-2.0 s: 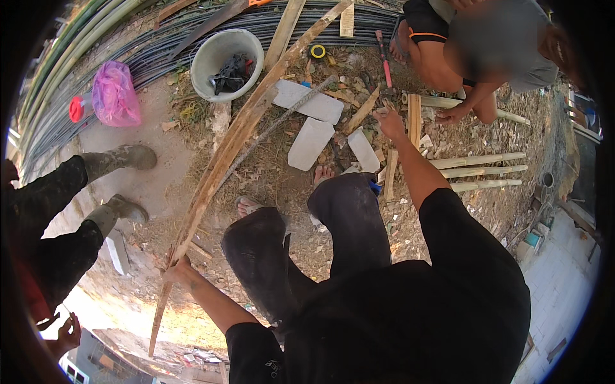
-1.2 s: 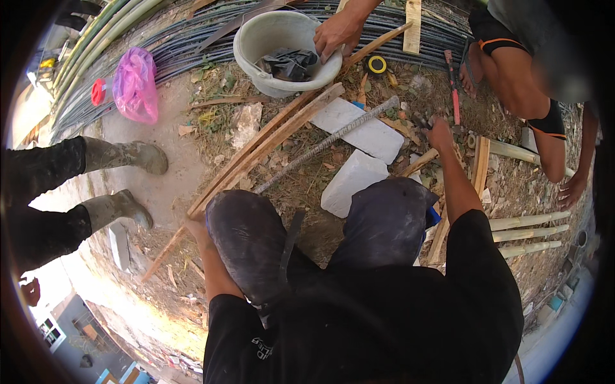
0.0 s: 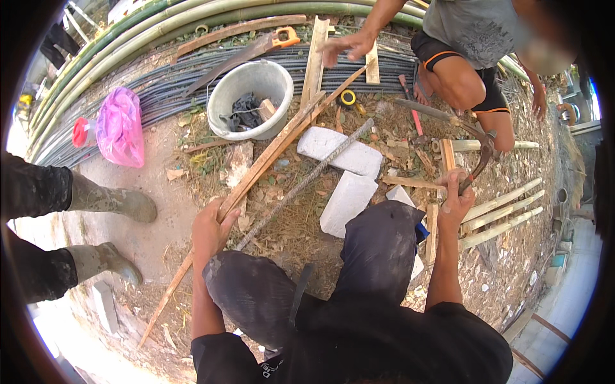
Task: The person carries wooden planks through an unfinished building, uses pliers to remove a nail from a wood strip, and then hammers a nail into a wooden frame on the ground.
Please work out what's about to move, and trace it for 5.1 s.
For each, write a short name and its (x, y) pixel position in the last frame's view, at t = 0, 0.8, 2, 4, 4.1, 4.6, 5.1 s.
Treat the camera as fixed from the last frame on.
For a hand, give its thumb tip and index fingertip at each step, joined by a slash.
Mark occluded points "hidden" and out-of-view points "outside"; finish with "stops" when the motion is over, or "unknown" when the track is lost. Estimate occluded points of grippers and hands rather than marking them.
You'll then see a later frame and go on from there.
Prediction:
metal pincer pliers: (479, 163) (387, 62) (382, 44) (335, 72) (306, 68) (268, 68) (302, 68)
long wooden strip: (226, 209) (207, 213) (186, 223) (139, 252) (144, 232) (170, 188) (185, 163)
wooden strip with nails: (296, 130) (272, 155) stops
left hand: (236, 213)/(223, 207) (214, 223)/(195, 224) (205, 222)/(189, 221) (177, 202)/(158, 197) (173, 211)/(154, 205) (202, 179)/(174, 180) (195, 172)/(174, 175)
right hand: (455, 173)/(448, 174) (372, 106)/(372, 72) (347, 84)/(350, 72) (304, 96)/(304, 88) (287, 101)/(289, 91) (261, 105)/(261, 98) (271, 103)/(264, 108)

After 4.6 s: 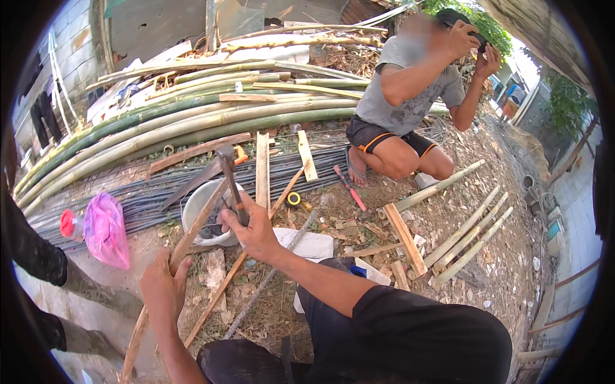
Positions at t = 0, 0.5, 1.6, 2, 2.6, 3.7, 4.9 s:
metal pincer pliers: (233, 184) (253, 182) (294, 153) (287, 155) (264, 163) (220, 198) (198, 213)
long wooden strip: (173, 264) (174, 253) (203, 313) (202, 340) stops
wooden strip with nails: (240, 259) (240, 259) (240, 259) (252, 255) (230, 246) (192, 261) (174, 268)
left hand: (194, 264)/(172, 264) (188, 259)/(172, 260) (224, 275)/(216, 267) (208, 295)/(203, 301) (201, 293)/(189, 287) (158, 322)/(146, 312) (122, 318)/(133, 295)
right hand: (230, 209)/(230, 205) (237, 207)/(233, 212) (281, 158)/(281, 154) (275, 163)/(271, 161) (256, 175)/(252, 173) (203, 232)/(209, 226) (197, 243)/(200, 239)

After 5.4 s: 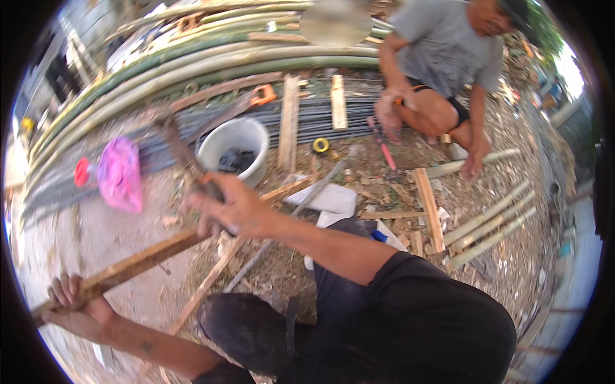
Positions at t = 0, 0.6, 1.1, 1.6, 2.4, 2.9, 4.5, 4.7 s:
metal pincer pliers: (192, 168) (158, 251) (114, 266) (121, 277) (111, 305) (102, 264) (238, 194) (235, 195)
wooden strip with nails: (154, 254) hidden hidden hidden hidden hidden hidden (39, 261)
right hand: (184, 206)/(184, 203) (173, 267)/(171, 264) (134, 284)/(132, 270) (133, 296)/(124, 284) (128, 332)/(141, 326) (128, 281)/(113, 263) (229, 196)/(227, 193) (227, 200)/(226, 199)

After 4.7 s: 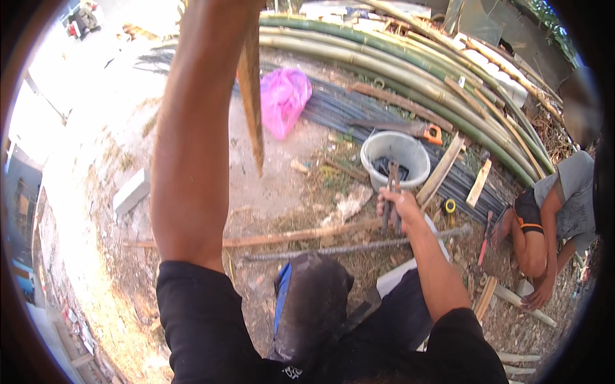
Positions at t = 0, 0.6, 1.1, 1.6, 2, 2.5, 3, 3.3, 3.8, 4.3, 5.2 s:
metal pincer pliers: (392, 194) (408, 184) (398, 197) (389, 197) (372, 188) (424, 200) (426, 186) (436, 175) (439, 201) (483, 185) (435, 206)
wooden strip with nails: (250, 77) (300, 109) (329, 157) (338, 154) (336, 143) (349, 150) (391, 169) (312, 142) (318, 167) (337, 174) (334, 178)
right hand: (384, 192)/(383, 191) (403, 185)/(398, 173) (398, 204)/(381, 183) (384, 209)/(369, 212) (362, 200)/(348, 202) (423, 216)/(402, 224) (394, 191)/(383, 196) (427, 178)/(421, 174) (433, 204)/(433, 196) (491, 177)/(492, 150) (442, 222)/(421, 203)

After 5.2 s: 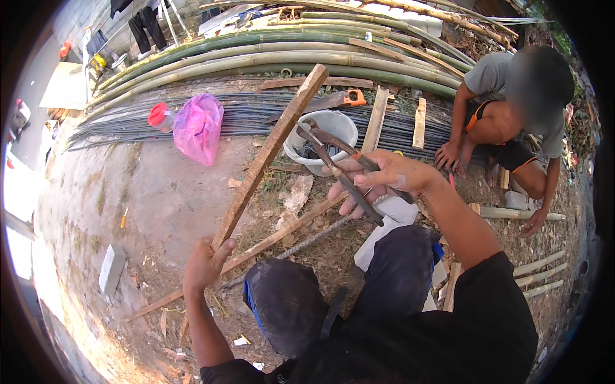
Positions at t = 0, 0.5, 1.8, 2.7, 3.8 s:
metal pincer pliers: (346, 168) (330, 168) (436, 206) hidden hidden
long wooden strip: (261, 247) (261, 247) (261, 247) (261, 247) (174, 299)
wooden strip with nails: (250, 184) (246, 180) (290, 228) (235, 258) (194, 249)
left hand: (235, 240)/(226, 253) (236, 237)/(226, 248) (303, 231)/(285, 234) (231, 254)/(243, 251) (173, 299)/(181, 294)
right hand: (357, 181)/(333, 171) (328, 183)/(324, 194) (441, 201)/(437, 201) (332, 211)/(321, 196) (233, 218)/(240, 211)

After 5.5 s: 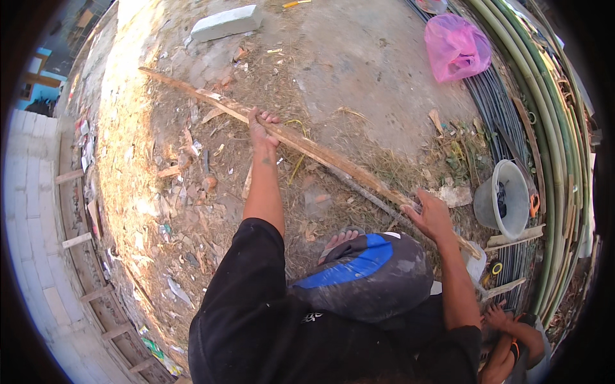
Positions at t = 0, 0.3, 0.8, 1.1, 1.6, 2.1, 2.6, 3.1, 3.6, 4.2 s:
long wooden strip: (279, 134) (321, 150) (316, 150) (312, 154) (335, 171) (361, 175) (369, 154) (312, 81) (270, 72) (250, 96)
wooden strip with nails: (341, 163) (385, 190) (380, 188) (378, 190) (393, 209) (425, 189) (446, 163) (408, 107) (358, 87) (340, 95)
left hand: (251, 106)/(259, 114) (274, 115)/(276, 122) (253, 111)/(273, 114) (269, 114)/(270, 122) (277, 122)/(286, 134) (255, 104)/(259, 114) (243, 90)/(265, 86) (287, 93)/(281, 90) (305, 95)/(303, 91) (302, 106)/(300, 95)
right hand: (404, 208)/(415, 199) (358, 188)/(372, 173) (381, 197)/(386, 185) (378, 196)/(384, 189) (360, 197)/(373, 190) (372, 184)/(385, 172) (380, 165)/(400, 153) (353, 110)/(368, 102) (359, 94)/(363, 82) (363, 101)/(355, 93)

